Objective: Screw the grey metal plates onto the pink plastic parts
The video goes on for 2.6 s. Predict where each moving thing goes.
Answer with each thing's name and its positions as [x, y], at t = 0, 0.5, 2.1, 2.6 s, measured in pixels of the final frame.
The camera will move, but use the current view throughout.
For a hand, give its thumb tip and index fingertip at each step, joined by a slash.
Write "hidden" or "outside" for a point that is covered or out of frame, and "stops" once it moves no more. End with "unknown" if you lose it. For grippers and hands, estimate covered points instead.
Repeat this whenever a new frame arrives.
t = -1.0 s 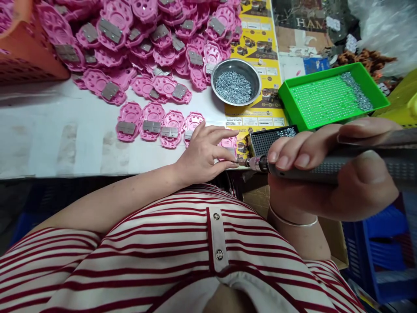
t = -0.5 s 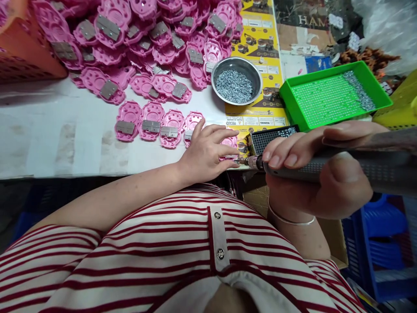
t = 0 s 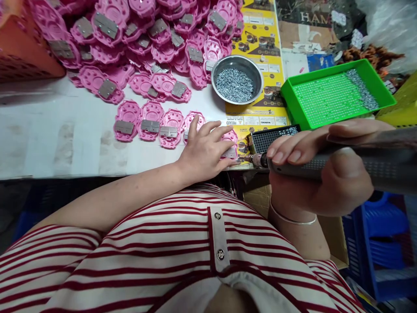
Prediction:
grey electric screwdriver: [338, 166] [336, 151] hidden [397, 148]
left hand: [234, 159]/[234, 146] [231, 155]/[231, 150] [233, 156]/[232, 153] [235, 158]/[232, 155]
right hand: [332, 148]/[338, 132] [299, 135]/[295, 128] unknown

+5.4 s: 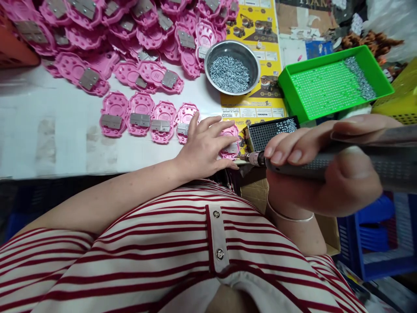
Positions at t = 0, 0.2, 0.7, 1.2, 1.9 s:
grey electric screwdriver: [336, 163] [337, 158] [326, 142] [330, 136] [403, 147]
left hand: [237, 163]/[237, 145] [231, 156]/[229, 144] [230, 151]/[228, 146] [230, 149]/[230, 145] [230, 153]/[227, 148]
right hand: [345, 136]/[338, 125] [295, 148]/[312, 118] [281, 139]/[290, 115] [265, 137]/[270, 111] [365, 130]/[369, 115]

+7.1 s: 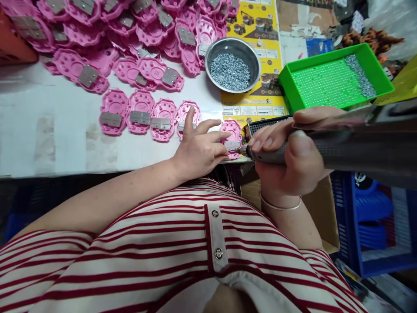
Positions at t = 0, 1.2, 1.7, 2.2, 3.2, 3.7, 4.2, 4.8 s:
grey electric screwdriver: [332, 148] hidden hidden hidden [329, 121] hidden hidden hidden
left hand: [229, 153]/[228, 157] [230, 152]/[228, 155] [231, 153]/[227, 152] [234, 159]/[229, 156] [226, 151]/[225, 155] [227, 150]/[226, 154] [228, 151]/[222, 150] [236, 163]/[229, 146]

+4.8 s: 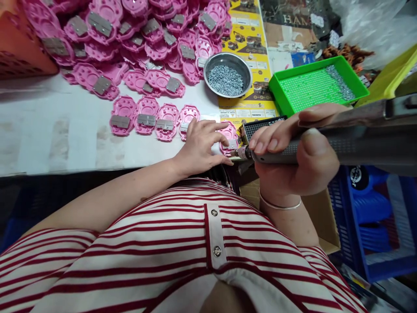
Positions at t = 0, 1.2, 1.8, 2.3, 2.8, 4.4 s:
grey electric screwdriver: [332, 145] [311, 145] [313, 140] [302, 125] [293, 116] hidden
pink plastic part with grey plate: [227, 138] [231, 130] stops
pink plastic part with grey plate: [188, 121] [190, 119] [214, 136] stops
left hand: [233, 160]/[226, 145] [195, 133]/[194, 114] [217, 146]/[216, 141] [213, 144]/[213, 137] [216, 144]/[215, 140] [215, 145]/[214, 142]
right hand: [306, 131]/[292, 137] [316, 125]/[291, 151] [298, 120]/[297, 117] [273, 115]/[276, 105] [258, 105]/[255, 99] unknown

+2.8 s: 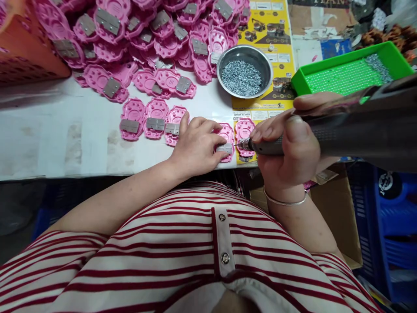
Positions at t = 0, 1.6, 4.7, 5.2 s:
grey electric screwdriver: [336, 134] hidden [343, 177] [323, 143]
left hand: [228, 150]/[226, 146] [227, 151]/[225, 148] [235, 165]/[236, 139] [229, 158]/[228, 144]

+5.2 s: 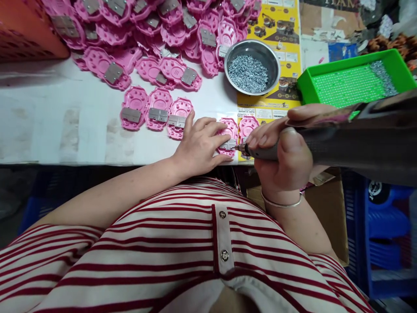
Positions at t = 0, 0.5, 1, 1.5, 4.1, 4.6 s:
grey electric screwdriver: [334, 142] [384, 145] outside outside [334, 138] hidden
left hand: [231, 155]/[231, 141] [230, 153]/[227, 142] [231, 156]/[229, 142] [231, 157]/[227, 142] [227, 154]/[229, 156] [227, 153]/[229, 155]

